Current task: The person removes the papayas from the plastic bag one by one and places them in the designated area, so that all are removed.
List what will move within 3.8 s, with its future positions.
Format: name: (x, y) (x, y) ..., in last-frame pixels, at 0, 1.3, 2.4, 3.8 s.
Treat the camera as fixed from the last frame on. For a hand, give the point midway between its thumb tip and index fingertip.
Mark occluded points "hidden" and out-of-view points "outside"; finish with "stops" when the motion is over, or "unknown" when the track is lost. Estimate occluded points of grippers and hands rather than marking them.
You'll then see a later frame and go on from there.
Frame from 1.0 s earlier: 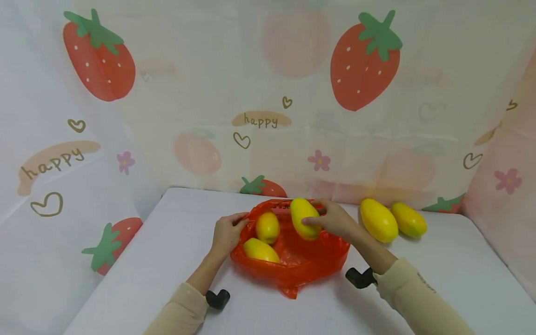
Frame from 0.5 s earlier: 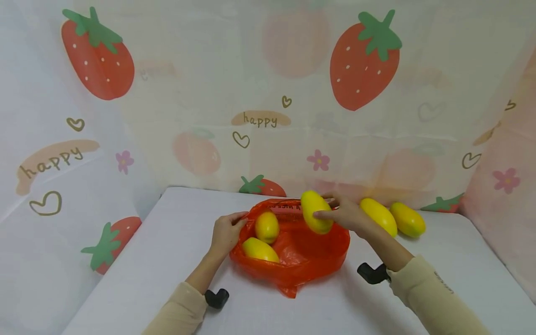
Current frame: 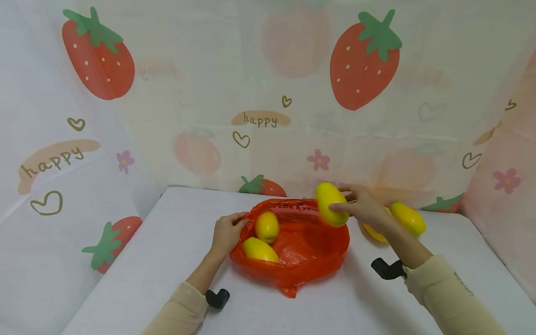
yellow papaya: (332, 205) (366, 193) (411, 190) hidden
right hand: (324, 195) (358, 185) (401, 183) unknown

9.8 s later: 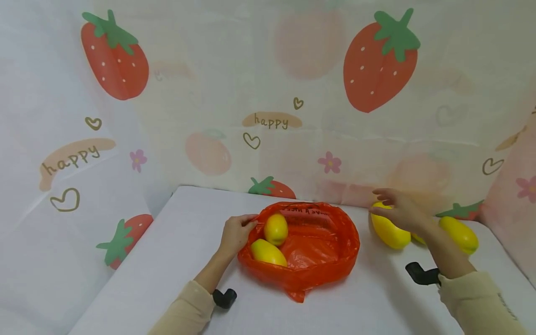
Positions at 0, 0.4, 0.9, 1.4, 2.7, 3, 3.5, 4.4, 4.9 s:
yellow papaya with green tip: (269, 254) (269, 254) (269, 254) (269, 254) (269, 254) (268, 253) (268, 254) (274, 250) (281, 247)
right hand: (359, 200) (343, 200) (318, 208) (295, 218) (268, 245) (265, 247) (264, 248) (270, 244) (279, 236)

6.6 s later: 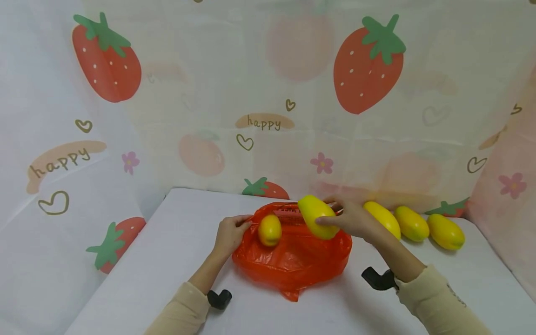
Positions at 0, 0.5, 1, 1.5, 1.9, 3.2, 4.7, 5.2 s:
yellow papaya with green tip: (318, 217) (334, 213) (351, 215) (368, 220) (382, 227) (413, 252) (418, 265) (418, 264)
right hand: (312, 210) (326, 207) (343, 207) (359, 211) (373, 217) (403, 239) (406, 252) (409, 241)

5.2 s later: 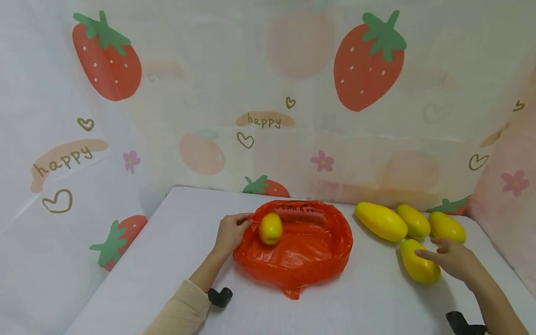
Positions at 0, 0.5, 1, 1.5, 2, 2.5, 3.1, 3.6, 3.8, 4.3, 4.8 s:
yellow papaya: (271, 228) (271, 228) (271, 228) (271, 228) (271, 228) (271, 228) (271, 228) (271, 228) (270, 228) (274, 228) (284, 230)
right hand: (410, 239) (385, 219) (349, 208) (319, 210) (297, 213) (282, 215) (273, 215) (269, 215) (269, 215) (271, 215) (282, 218)

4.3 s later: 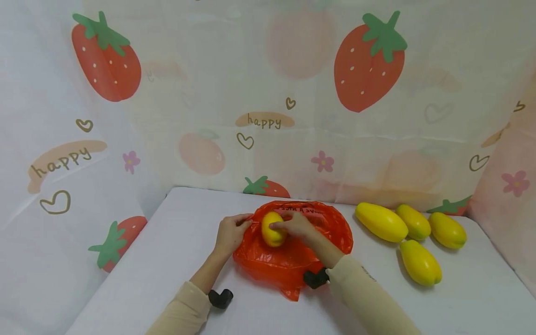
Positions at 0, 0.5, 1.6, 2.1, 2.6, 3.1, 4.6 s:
yellow papaya: (274, 229) (284, 231) (318, 223) (338, 218) (361, 216) (382, 216) (436, 237)
right hand: (271, 216) (282, 219) (312, 213) (329, 208) (352, 206) (373, 206) (425, 224)

